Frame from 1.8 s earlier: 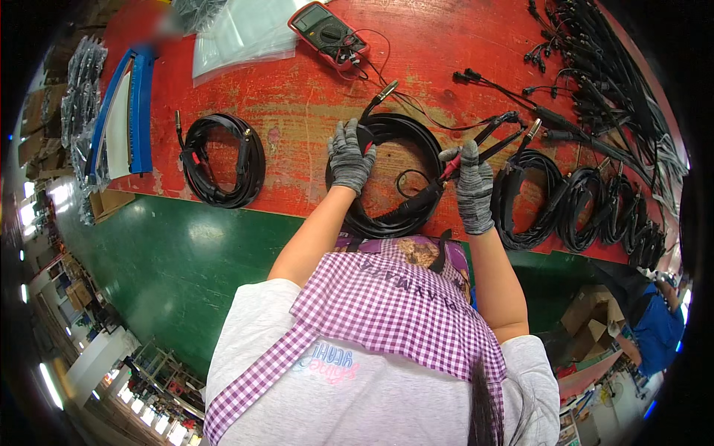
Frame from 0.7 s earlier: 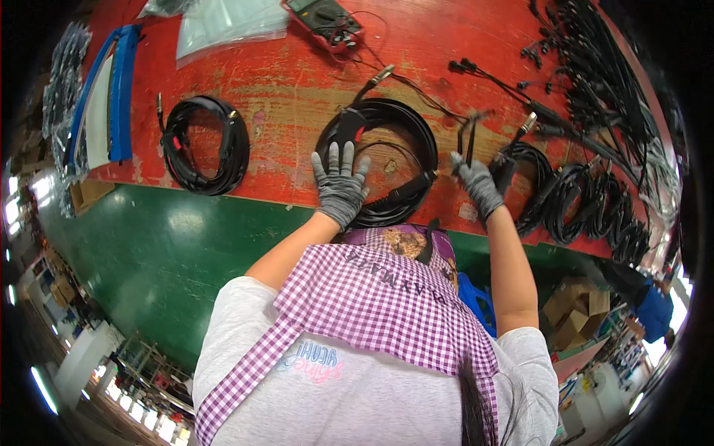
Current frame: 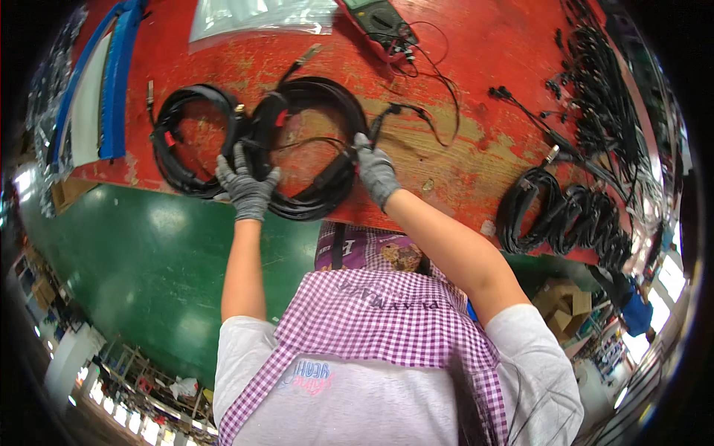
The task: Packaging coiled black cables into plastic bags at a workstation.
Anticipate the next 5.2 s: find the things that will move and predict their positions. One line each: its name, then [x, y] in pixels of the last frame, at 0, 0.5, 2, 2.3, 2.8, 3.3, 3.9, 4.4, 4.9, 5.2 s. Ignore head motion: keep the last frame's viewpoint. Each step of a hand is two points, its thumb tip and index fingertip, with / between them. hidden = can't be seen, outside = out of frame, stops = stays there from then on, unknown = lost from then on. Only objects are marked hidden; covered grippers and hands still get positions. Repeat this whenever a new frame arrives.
red and black multimeter test probes: [374, 136] [394, 126] [457, 156] [506, 153] [572, 168] [564, 162] [565, 169] [552, 167] [525, 171] [518, 174]
coiled black welding torch cable: [307, 147] [276, 126] [278, 133] stops
coiled black welding torch cable: [528, 210] [528, 210] [390, 194] [421, 200] [443, 215] [450, 213] [461, 216] [462, 221] [438, 208] [421, 201]
left hand: [276, 173]/[237, 144] [249, 137]/[215, 117] [368, 140]/[380, 148] [434, 166]/[433, 160] [480, 165]/[487, 142] [490, 180]/[491, 161] [496, 198]/[501, 177] [498, 202]/[501, 181] [427, 176]/[419, 152] [386, 175]/[376, 145]
right hand: [358, 137]/[359, 160] [388, 133]/[393, 134] [452, 160]/[440, 181] [505, 152]/[488, 161] [567, 158]/[553, 148] [548, 159]/[539, 148] [570, 172]/[537, 152] [551, 168]/[516, 158] [521, 169]/[493, 178] [514, 173]/[488, 184]

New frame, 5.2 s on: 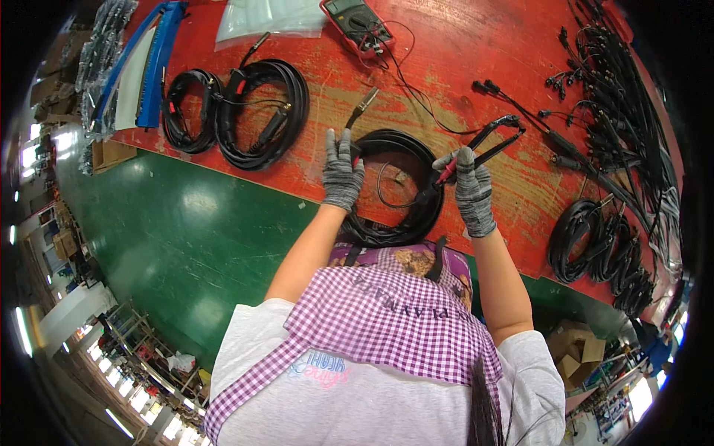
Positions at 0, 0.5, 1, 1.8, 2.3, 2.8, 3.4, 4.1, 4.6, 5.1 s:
red and black multimeter test probes: [474, 153] [472, 148] [469, 145] [419, 175] [351, 122] [516, 146] [530, 161] [536, 103] [565, 138] [573, 143]
coiled black welding torch cable: [387, 187] [385, 186] [383, 185] [353, 159] [305, 127] stops
coiled black welding torch cable: [576, 240] [576, 240] [576, 240] [576, 240] [576, 240] [576, 240] [574, 235] [435, 192] [413, 184] [468, 185]
left hand: [358, 161]/[345, 130] [361, 161]/[344, 130] [435, 198]/[434, 178] [319, 143]/[302, 116] [269, 107]/[250, 81] [456, 222]/[462, 215] [548, 257]/[548, 255] [395, 221]/[393, 218] [512, 172]/[519, 163] [512, 161]/[518, 146]
right hand: [465, 149]/[442, 165] [464, 144]/[440, 163] [466, 135]/[446, 154] [404, 169]/[398, 187] [328, 129]/[334, 140] [507, 151]/[514, 153] [531, 173]/[531, 171] [534, 113]/[532, 111] [565, 137]/[554, 133] [575, 142]/[560, 133]

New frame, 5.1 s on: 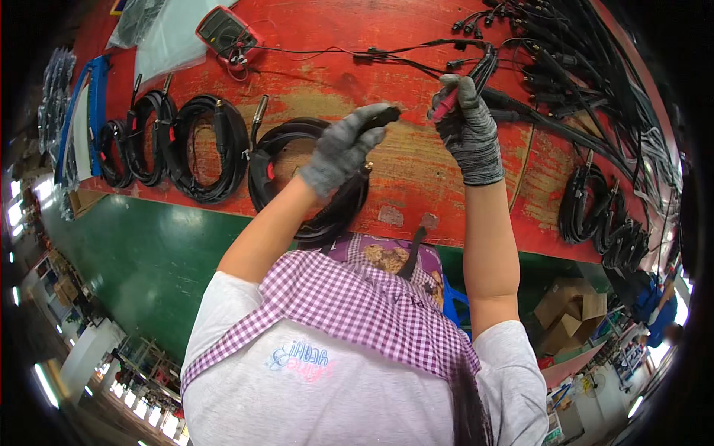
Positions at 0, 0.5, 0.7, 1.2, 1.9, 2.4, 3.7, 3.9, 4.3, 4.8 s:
red and black multimeter test probes: [466, 89] [387, 96] [378, 98] [362, 99] [359, 114] [377, 123] [390, 122] [390, 153] [410, 179] [418, 173]
coiled black welding torch cable: [309, 182] [294, 184] [290, 186] [287, 190] [282, 191] [312, 179] [310, 177] [304, 178] stops
coiled black welding torch cable: [582, 204] [582, 204] [582, 204] [582, 204] [582, 204] [582, 204] [582, 204] [582, 204] [582, 204] [553, 201]
left hand: [388, 134]/[393, 114] [324, 155]/[329, 138] [318, 159]/[323, 140] [320, 171]/[327, 155] [326, 181]/[326, 164] [286, 160]/[255, 136] [294, 222]/[302, 204] [370, 207]/[379, 185] [412, 166]/[414, 161] [422, 168]/[420, 155]
right hand: [468, 87]/[445, 82] [370, 94]/[357, 91] [355, 98]/[346, 92] [354, 87]/[324, 98] [350, 111]/[333, 121] [365, 124]/[353, 125] [371, 136]/[392, 146] [375, 176]/[392, 170] [561, 189]/[573, 189] [526, 205]/[537, 188]

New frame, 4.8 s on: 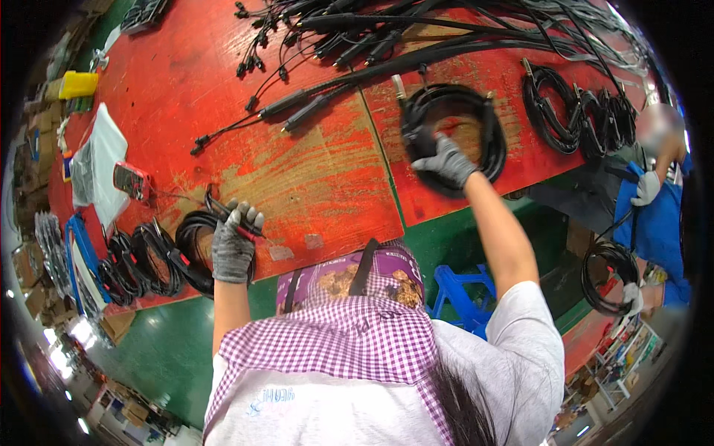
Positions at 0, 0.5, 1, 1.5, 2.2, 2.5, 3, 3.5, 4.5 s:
red and black multimeter test probes: [236, 219] [228, 216] [250, 154] [212, 148] [208, 174] [199, 182] [204, 187] [245, 182] [246, 182]
coiled black welding torch cable: [453, 139] [293, 223] [300, 219] [283, 226] [268, 233] [265, 235] [258, 240] [265, 237] [283, 228]
left hand: [234, 215]/[234, 204] [204, 207]/[214, 201] [252, 163]/[242, 154] [247, 196]/[242, 184] [240, 219]/[235, 206] [246, 223]/[243, 209] [250, 229]/[250, 216] [259, 225]/[246, 216] [265, 229]/[245, 218]
right hand: [418, 165]/[430, 139] [260, 248]/[263, 233] [238, 164]/[246, 176] [200, 153]/[207, 157] [199, 185]/[206, 186] [190, 178]/[195, 184] [197, 189]/[202, 189] [236, 181]/[248, 194] [236, 188]/[249, 202]

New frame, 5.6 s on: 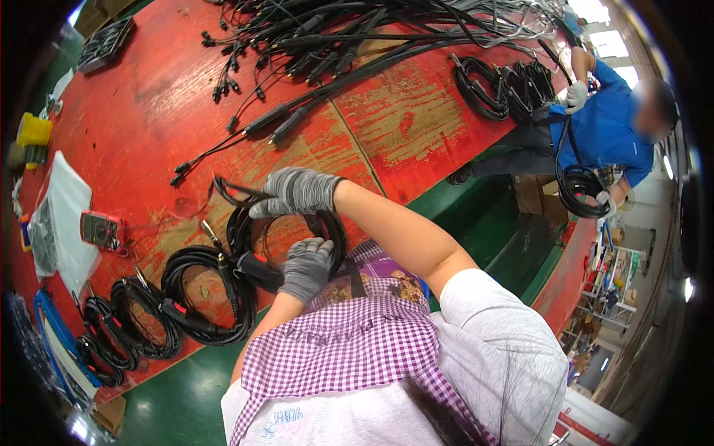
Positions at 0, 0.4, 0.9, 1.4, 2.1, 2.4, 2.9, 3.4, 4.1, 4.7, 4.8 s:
red and black multimeter test probes: [254, 197] [254, 168] [279, 154] [306, 140] [309, 98] [308, 89] [316, 102] [317, 118] [312, 130] [307, 140] [306, 136]
coiled black welding torch cable: [481, 88] [481, 88] [480, 89] [431, 120] [363, 177] [359, 185] [366, 170] [368, 175] stops
left hand: [326, 261]/[326, 241] [453, 166]/[458, 155] [480, 115]/[480, 109] [415, 150]/[411, 149] [348, 146]/[340, 149] [325, 118]/[309, 119] [354, 155]/[343, 146] [359, 158]/[350, 148] [356, 168]/[346, 159] [358, 171]/[348, 163] [358, 173]/[349, 165]
right hand: [251, 213]/[277, 202] [279, 173]/[264, 169] [324, 173]/[311, 173] [326, 144]/[324, 143] [323, 109]/[326, 129] [302, 96]/[303, 108] [317, 107]/[312, 120] [320, 125]/[319, 139] [316, 139]/[315, 153] [308, 138]/[311, 163] [307, 136]/[312, 161]

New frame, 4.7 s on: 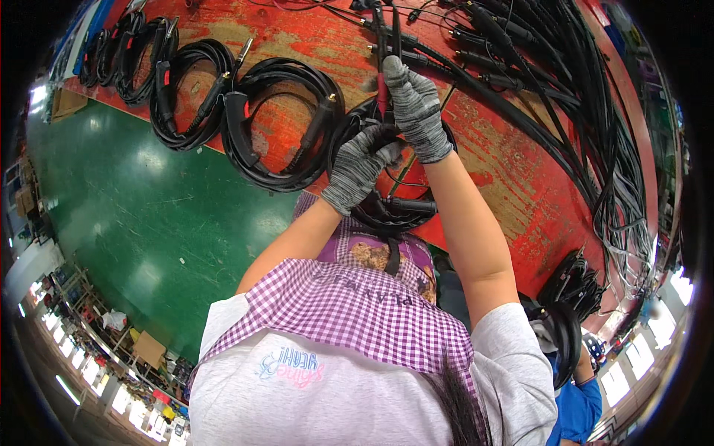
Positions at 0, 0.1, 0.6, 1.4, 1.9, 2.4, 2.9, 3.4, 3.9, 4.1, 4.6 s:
red and black multimeter test probes: [388, 65] [392, 62] [381, 71] [381, 77] [382, 78] [386, 91] [399, 99] [397, 98] [385, 108] [376, 115] [405, 59]
left hand: [394, 147]/[397, 132] [393, 148]/[395, 133] [388, 145]/[391, 131] [363, 127]/[377, 139] [362, 128]/[377, 136] [353, 125]/[382, 127] [385, 149]/[367, 108] [385, 143]/[376, 118] [378, 157]/[371, 127] [389, 188]/[389, 160] [350, 179]/[351, 161]
right hand: [389, 61]/[368, 87] [390, 60]/[370, 87] [376, 77]/[365, 98] [386, 77]/[356, 93] [389, 78]/[358, 97] [377, 96]/[370, 118] [389, 107]/[388, 109] [393, 98]/[387, 120] [379, 106]/[378, 124] [369, 115]/[366, 131] [391, 74]/[391, 68]

